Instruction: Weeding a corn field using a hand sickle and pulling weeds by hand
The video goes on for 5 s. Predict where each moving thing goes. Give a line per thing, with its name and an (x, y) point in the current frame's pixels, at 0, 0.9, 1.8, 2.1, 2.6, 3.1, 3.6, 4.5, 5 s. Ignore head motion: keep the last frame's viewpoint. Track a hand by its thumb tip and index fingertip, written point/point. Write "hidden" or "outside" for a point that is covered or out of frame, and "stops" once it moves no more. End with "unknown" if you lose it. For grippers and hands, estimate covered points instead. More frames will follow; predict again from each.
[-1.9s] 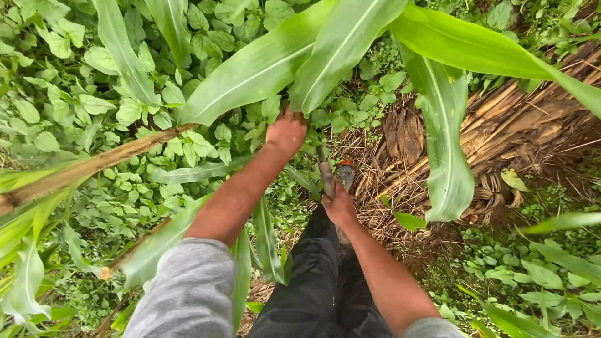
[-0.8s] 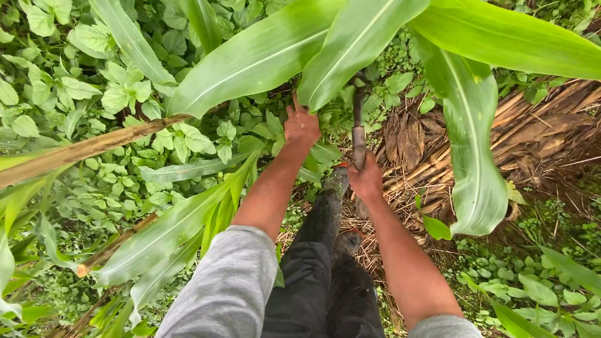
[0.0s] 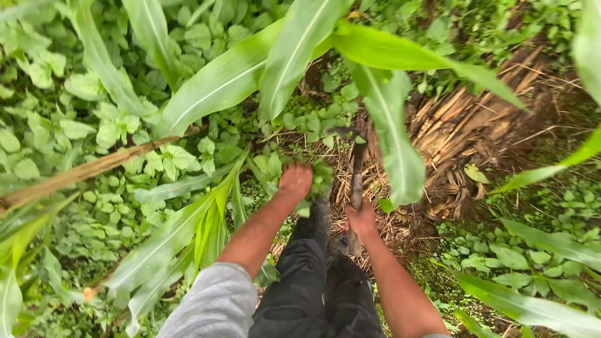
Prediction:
curved sickle with wooden handle: (357, 177) (500, 255) outside outside outside outside outside outside outside
bunch of broad-leaved weeds: (296, 178) (418, 260) (588, 261) (573, 262) (595, 311) outside outside outside outside
left hand: (304, 177)/(302, 172) (401, 269)/(406, 256) (569, 311)/(536, 266) (552, 303)/(528, 266) outside/(533, 288) outside/(590, 324) outside/(581, 294) outside outside
right hand: (349, 209)/(352, 204) (462, 270)/(467, 275) outside outside outside outside outside outside outside

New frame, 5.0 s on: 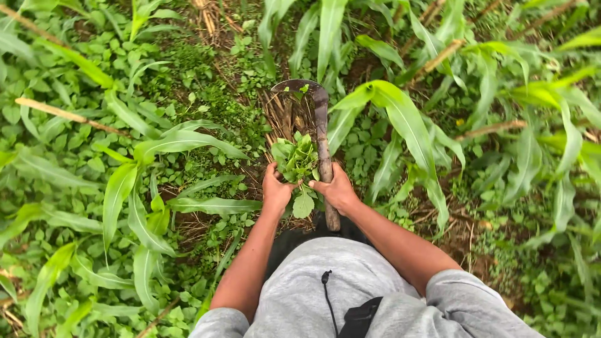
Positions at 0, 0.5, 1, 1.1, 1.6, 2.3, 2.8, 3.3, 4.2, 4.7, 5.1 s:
curved sickle with wooden handle: (323, 146) (305, 184) (302, 182) (307, 179) (335, 145) (298, 113) (282, 124) (266, 104) (199, 27) outside outside
bunch of broad-leaved weeds: (296, 162) (273, 201) (275, 202) (280, 200) (307, 167) (281, 160) (280, 169) (266, 148) (191, 69) (183, 17) hidden
left hand: (300, 184)/(280, 165) (275, 219)/(256, 200) (276, 226)/(263, 205) (279, 223)/(267, 201) (305, 191)/(295, 169) (276, 165)/(259, 158) (288, 174)/(267, 167) (269, 149)/(254, 147) (191, 75)/(179, 72) (189, 29)/(181, 29) (183, 30)/(181, 34)
right hand: (307, 184)/(319, 172) (283, 222)/(299, 210) (276, 218)/(295, 208) (279, 214)/(299, 206) (306, 177)/(323, 172) (288, 159)/(300, 147) (282, 168)/(292, 154) (267, 144)/(278, 131) (197, 58)/(210, 52) (200, 4)/(205, 0) outside

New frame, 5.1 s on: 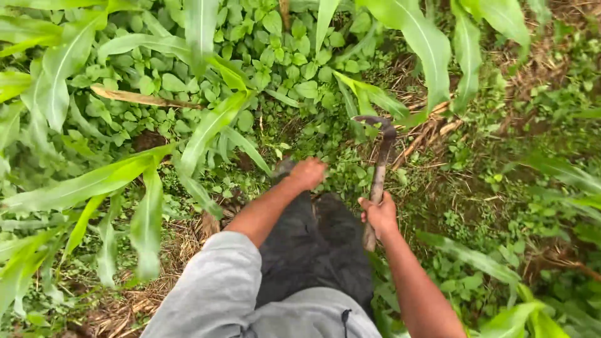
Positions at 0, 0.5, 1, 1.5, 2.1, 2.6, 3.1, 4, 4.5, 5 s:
curved sickle with wooden handle: (380, 172) (354, 137) (334, 132) (329, 134) (324, 126) (318, 130) (323, 136) (295, 114) (309, 117) (287, 144)
left hand: (325, 178)/(325, 170) (333, 120)/(333, 117) (283, 87)/(291, 84) (308, 103)/(309, 98) (303, 93)/(313, 76) (303, 99)/(299, 96) (300, 118)/(304, 114) (295, 97)/(288, 93) (296, 88)/(301, 82) (273, 85)/(273, 86)
right hand: (361, 199)/(371, 198) (334, 157)/(345, 159) (317, 152)/(328, 153) (315, 140)/(317, 144) (309, 134)/(312, 136) (304, 136)/(307, 137) (309, 150)/(312, 151) (291, 134)/(294, 131) (294, 129)/(297, 128) (293, 126)/(291, 122)

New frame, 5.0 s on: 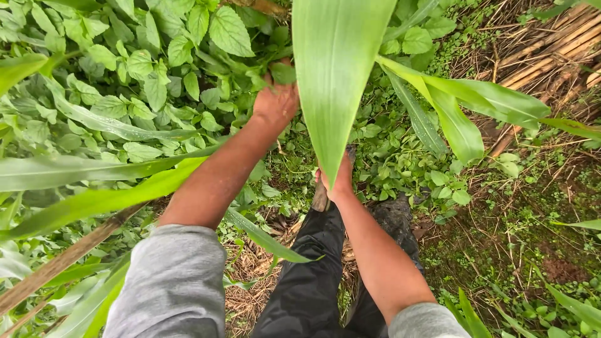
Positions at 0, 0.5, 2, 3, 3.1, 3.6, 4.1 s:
curved sickle with wooden handle: (324, 188) (328, 126) (344, 126) (318, 100) (320, 106) (367, 127) (411, 147)
handful of leafy weeds: hidden hidden (251, 90) (258, 60) (260, 59) (292, 111) (359, 136)
left hand: (285, 101)/(286, 102) (270, 76)/(292, 39) (274, 119)/(278, 113) (272, 84)/(269, 81) (272, 84)/(270, 83) (308, 133)/(318, 126) (377, 145)/(368, 135)
right hand: (328, 156)/(324, 152) (307, 145)/(314, 143) (321, 162)/(327, 157) (301, 144)/(310, 134) (304, 143)/(313, 135) (348, 179)/(348, 178) (397, 186)/(407, 181)

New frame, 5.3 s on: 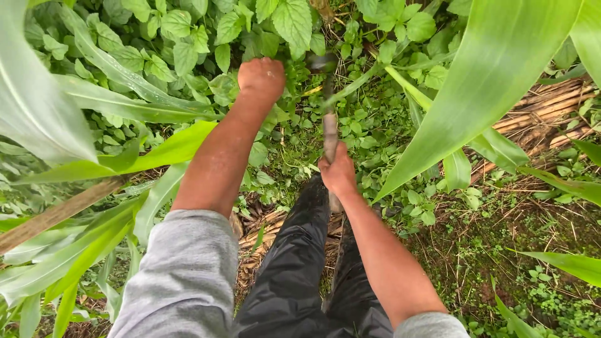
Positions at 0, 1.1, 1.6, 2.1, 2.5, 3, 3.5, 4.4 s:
curved sickle with wooden handle: (330, 117) (395, 154) (371, 120) (369, 132) (369, 135) (360, 145) (360, 161) (351, 179)
bunch of thin-stemmed weeds: hidden hidden hidden (336, 113) (336, 113) (332, 116) (326, 135) (324, 138)
left hand: (270, 85)/(267, 83) (352, 126)/(352, 111) (341, 123)/(329, 88) (311, 127)/(325, 111) (306, 111)/(312, 106) (344, 119)/(326, 116) (326, 135)/(325, 136) (320, 143)/(315, 143)
right hand: (323, 160)/(329, 151) (387, 176)/(390, 167) (372, 160)/(374, 152) (370, 167)/(374, 158) (370, 165)/(375, 156) (367, 180)/(370, 168) (375, 192)/(379, 179) (364, 208)/(374, 189)

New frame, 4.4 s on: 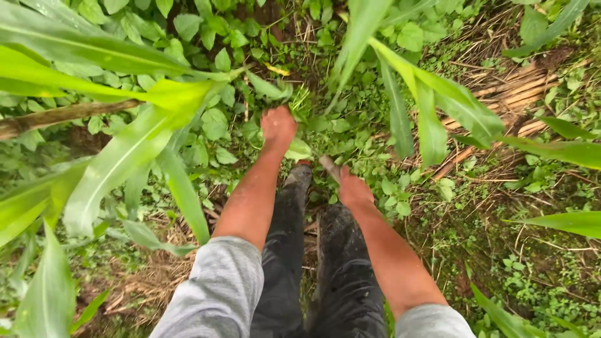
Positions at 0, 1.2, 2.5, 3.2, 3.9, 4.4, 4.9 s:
curved sickle with wooden handle: (324, 160) (366, 190) outside outside outside outside hidden
bunch of thin-stemmed weeds: (295, 115) (280, 148) (347, 217) (260, 282) outside outside outside
left hand: (291, 122)/(286, 122) (278, 162)/(267, 153) (346, 238)/(338, 202) (290, 285)/(315, 283) outside outside outside
right hand: (338, 190)/(349, 171) (354, 224)/(361, 221) outside outside outside outside outside

